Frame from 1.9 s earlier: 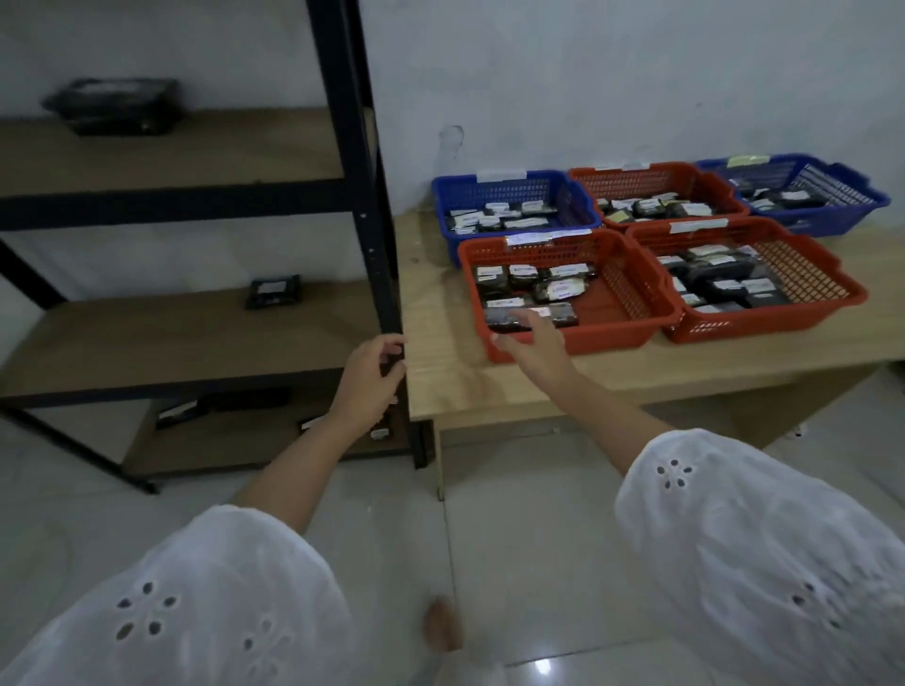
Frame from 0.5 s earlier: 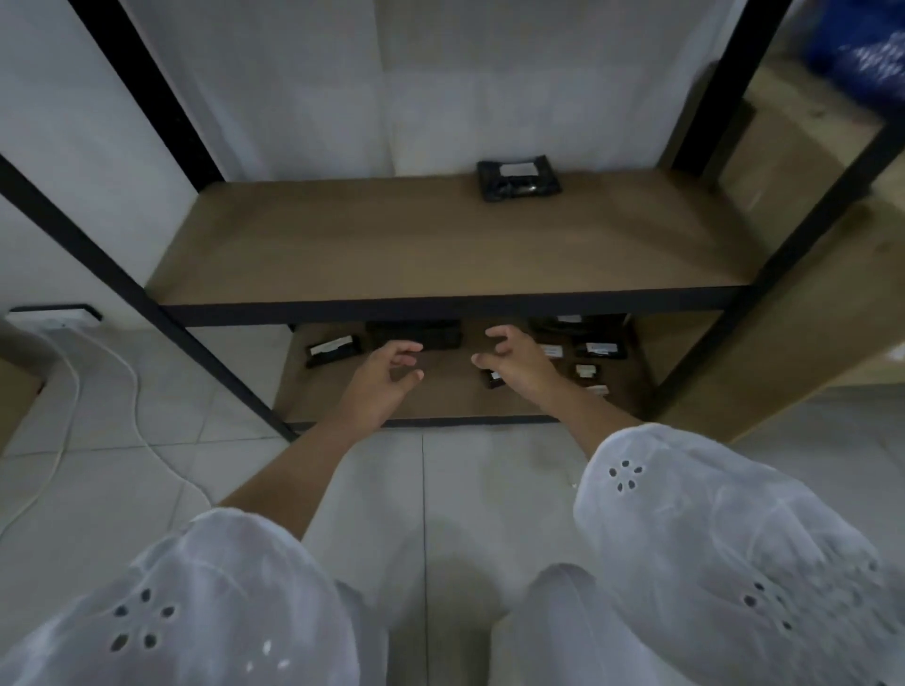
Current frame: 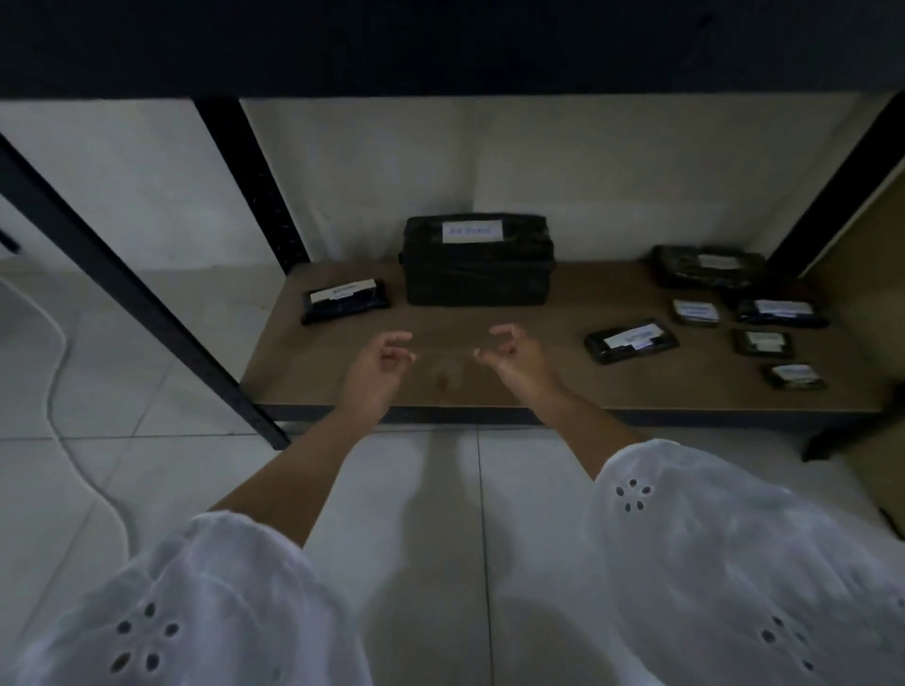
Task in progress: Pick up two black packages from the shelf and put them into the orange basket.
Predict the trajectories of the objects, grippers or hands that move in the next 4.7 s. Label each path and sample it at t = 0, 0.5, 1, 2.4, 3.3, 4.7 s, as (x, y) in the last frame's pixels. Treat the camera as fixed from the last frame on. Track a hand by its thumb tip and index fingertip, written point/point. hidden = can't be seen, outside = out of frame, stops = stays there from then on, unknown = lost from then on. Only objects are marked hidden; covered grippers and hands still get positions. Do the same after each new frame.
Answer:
long black package with wide white label: (345, 300) (354, 296) (370, 309) (577, 330) hidden hidden
medium flat black package with white label: (632, 341) (632, 341) (632, 341) (689, 354) hidden hidden
left hand: (409, 359)/(412, 341) (340, 307)/(318, 294) (362, 328)/(329, 309) (561, 342)/(538, 311) unknown
right hand: (472, 352)/(487, 331) (430, 317)/(444, 302) (448, 325)/(460, 312) (696, 340)/(701, 351) unknown

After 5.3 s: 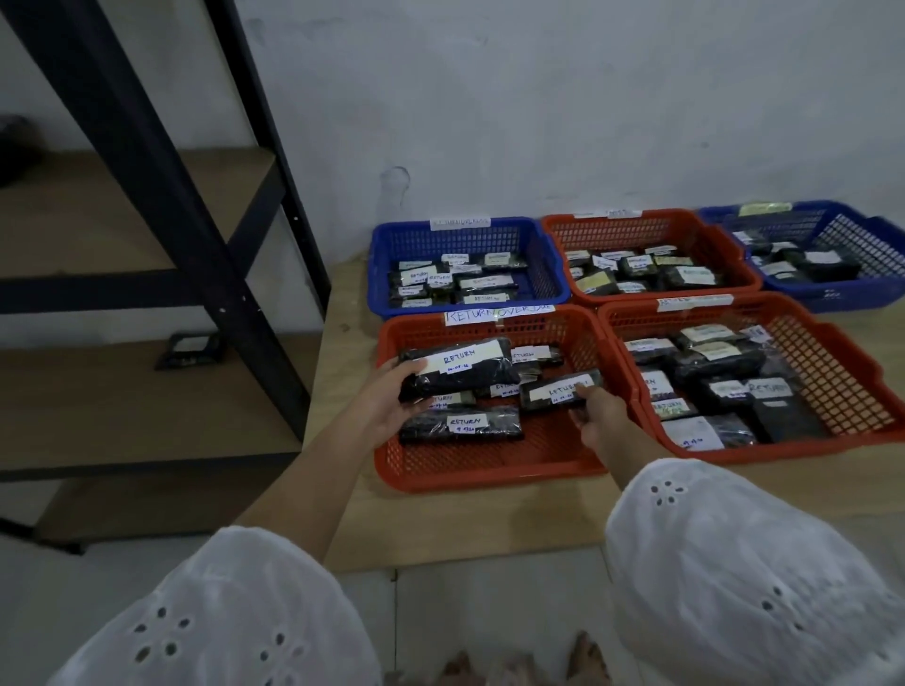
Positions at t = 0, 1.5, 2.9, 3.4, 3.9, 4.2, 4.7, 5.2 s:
long black package with wide white label: (458, 368) (454, 368) (485, 413) (549, 443) (539, 449) (536, 450) (519, 451) (519, 451)
medium flat black package with white label: (561, 390) (549, 399) (448, 459) (448, 459) (448, 459) (448, 459) (448, 459) hidden
left hand: (428, 362)/(425, 358) (424, 361)/(423, 354) (460, 405)/(452, 388) (396, 421)/(393, 385) (394, 423)/(398, 381) (394, 424)/(397, 382) (380, 429)/(368, 389) (282, 636)/(269, 559)
right hand: (570, 387)/(574, 389) (571, 392)/(560, 390) (510, 406)/(506, 396) (564, 429)/(565, 425) (546, 436)/(555, 439) (546, 434)/(562, 429) (512, 420)/(530, 385) (415, 627)/(444, 546)

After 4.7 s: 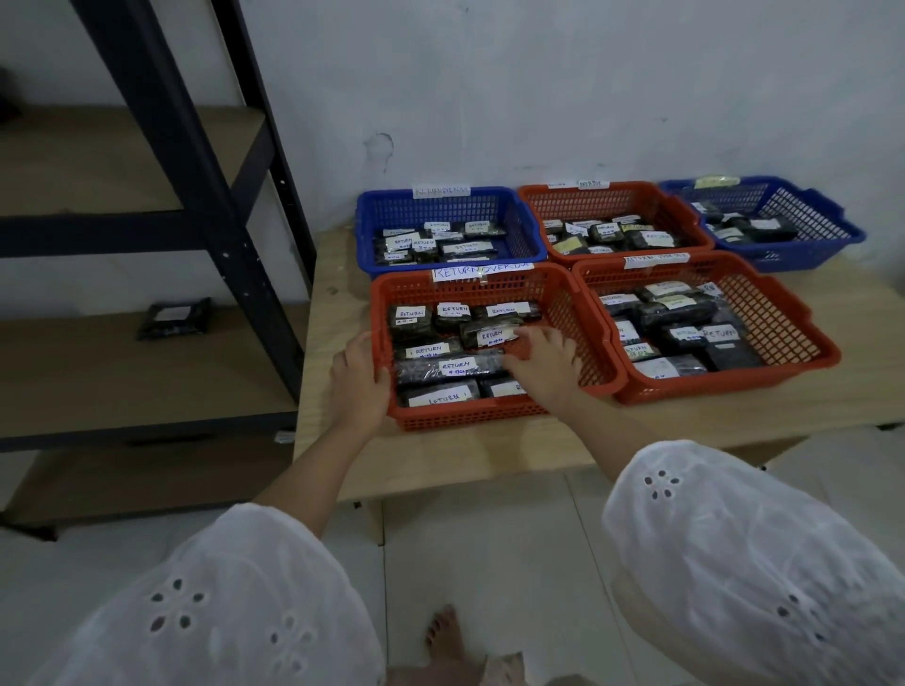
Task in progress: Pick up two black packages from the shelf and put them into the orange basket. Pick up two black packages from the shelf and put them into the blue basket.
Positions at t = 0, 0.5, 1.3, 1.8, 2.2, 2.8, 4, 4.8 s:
small black package with white label: hidden hidden (291, 481) (291, 481) (291, 481) (316, 471) (294, 482) (204, 488)
small black package with yellowish label: hidden hidden (298, 460) (298, 460) (298, 460) (298, 460) (264, 470) (91, 486)
left hand: (379, 367)/(366, 332) (308, 527)/(292, 462) outside (92, 505)/(97, 462) (245, 488)/(251, 470) (295, 458)/(298, 450) (268, 474)/(265, 463) (103, 477)/(106, 460)
right hand: (499, 356)/(514, 327) (427, 509)/(448, 448) outside/(64, 554) (148, 492)/(184, 452) (264, 481)/(280, 462) (306, 471)/(329, 459) (293, 480)/(297, 477) (204, 481)/(207, 472)

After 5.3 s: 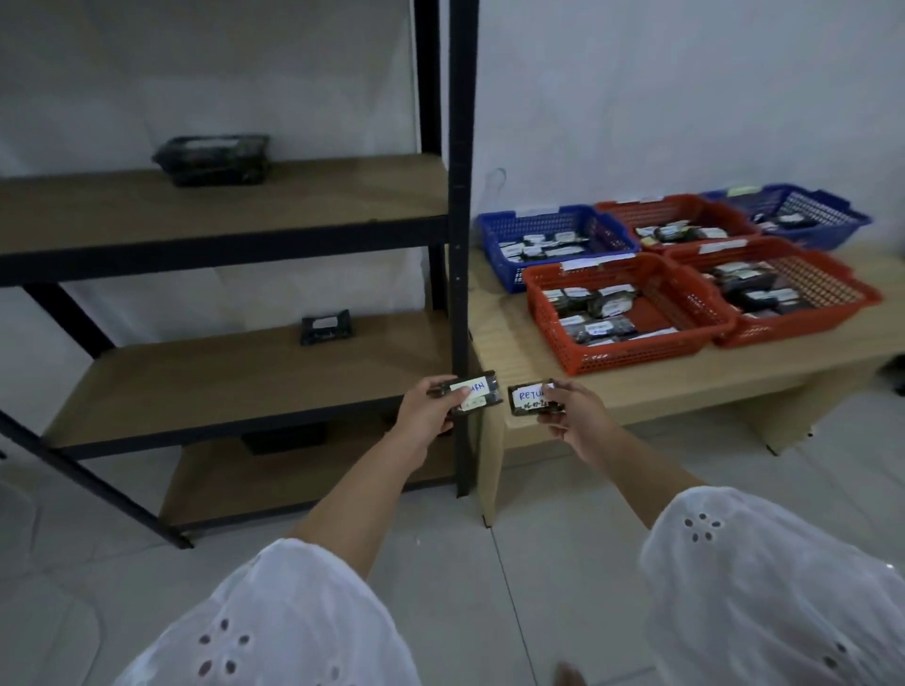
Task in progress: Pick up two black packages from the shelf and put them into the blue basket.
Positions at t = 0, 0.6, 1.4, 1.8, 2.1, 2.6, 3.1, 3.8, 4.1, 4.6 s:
small black package with white label: (532, 397) (677, 294) (653, 241) (623, 220) (611, 240) (605, 263) (602, 268) (600, 268) (600, 268) (619, 245)
small black package with yellowish label: (471, 393) (641, 291) (615, 234) (594, 213) (584, 217) (580, 228) (581, 231) (585, 229) (587, 229) (611, 218)
left hand: (469, 388)/(459, 378) (630, 294)/(618, 292) (604, 236)/(594, 236) (583, 219)/(574, 218) (573, 224)/(563, 225) (571, 237)/(563, 237) (572, 242)/(565, 240) (577, 239)/(569, 238) (578, 239)/(570, 238) (598, 228)/(591, 225)
right hand: (540, 395)/(544, 388) (679, 294)/(682, 290) (652, 243)/(653, 245) (625, 224)/(625, 218) (609, 235)/(611, 239) (603, 260)/(604, 261) (599, 261)/(594, 262) (598, 262)/(592, 259) (598, 256)/(593, 261) (618, 216)/(612, 229)

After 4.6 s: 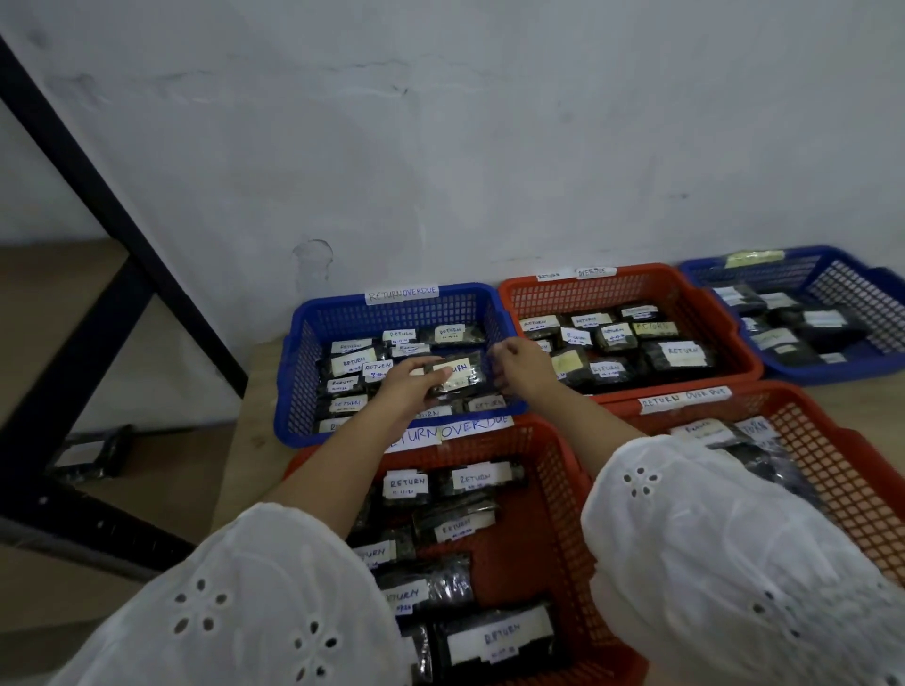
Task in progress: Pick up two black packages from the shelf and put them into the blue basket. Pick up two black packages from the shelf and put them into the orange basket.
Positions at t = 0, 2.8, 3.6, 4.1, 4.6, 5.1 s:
small black package with yellowish label: (455, 373) hidden (520, 511) stops
left hand: (452, 372)/(445, 361) (301, 567)/(305, 525) outside outside outside (199, 646)/(198, 632)
right hand: (497, 343)/(491, 358) (491, 508)/(517, 496) outside outside outside/(140, 678) (224, 629)/(242, 601)

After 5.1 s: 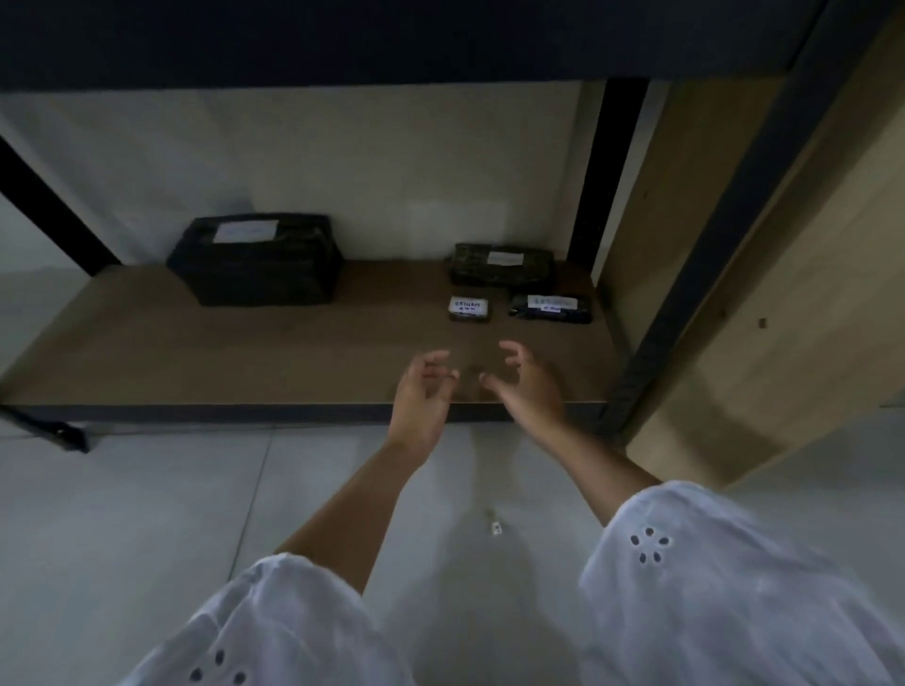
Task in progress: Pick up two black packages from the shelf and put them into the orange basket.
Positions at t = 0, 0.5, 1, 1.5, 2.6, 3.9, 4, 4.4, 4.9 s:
tiny package covered by white label: (468, 308) (468, 308) (468, 308) (471, 309) (401, 276) hidden hidden hidden hidden
narrow glossy black package with white label: (550, 307) (550, 307) (548, 310) (549, 325) (567, 296) hidden hidden hidden hidden
left hand: (453, 377)/(450, 355) (469, 334)/(467, 315) (473, 319)/(481, 306) (463, 307)/(448, 299) (363, 250)/(348, 248) unknown
right hand: (476, 374)/(495, 342) (526, 325)/(541, 310) (550, 298)/(590, 282) (548, 317)/(581, 304) (666, 252)/(636, 240) unknown

